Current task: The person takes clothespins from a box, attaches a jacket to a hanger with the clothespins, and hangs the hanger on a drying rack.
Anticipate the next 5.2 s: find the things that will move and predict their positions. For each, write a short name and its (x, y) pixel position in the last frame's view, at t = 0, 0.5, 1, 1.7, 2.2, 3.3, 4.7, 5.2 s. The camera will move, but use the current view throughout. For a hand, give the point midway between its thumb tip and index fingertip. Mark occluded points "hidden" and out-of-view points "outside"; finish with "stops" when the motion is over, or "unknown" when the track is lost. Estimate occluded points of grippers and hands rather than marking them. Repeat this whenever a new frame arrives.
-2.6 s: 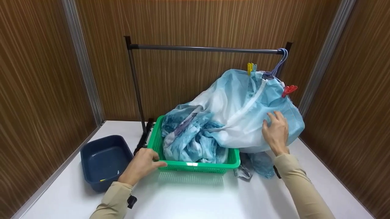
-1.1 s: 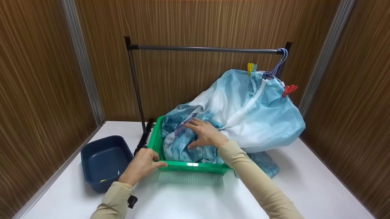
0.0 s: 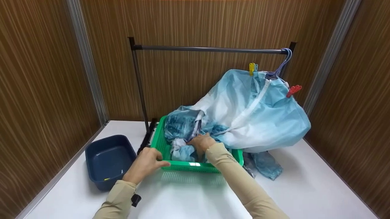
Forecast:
light blue jacket pinned to a hanger: (248, 117) (247, 116) (249, 115) (251, 115) (251, 119) (251, 118) (257, 119) (256, 119)
right hand: (197, 151) (203, 137) (217, 118) (248, 108) (239, 126) (225, 138) (254, 123) (249, 129)

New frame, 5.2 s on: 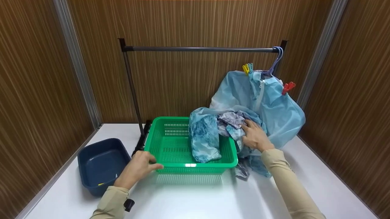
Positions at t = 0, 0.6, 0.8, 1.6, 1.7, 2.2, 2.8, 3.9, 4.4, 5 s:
right hand: (246, 128) (229, 126) (218, 131) (224, 126) (225, 126) (218, 127) (212, 134) (250, 117) (235, 131) (240, 131)

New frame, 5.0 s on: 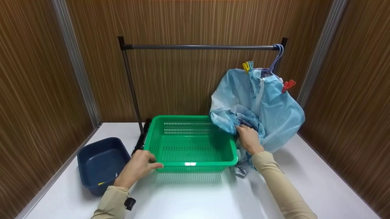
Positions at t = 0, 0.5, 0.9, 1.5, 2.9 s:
right hand: (240, 129) (246, 137) (234, 129) (233, 137) (231, 135)

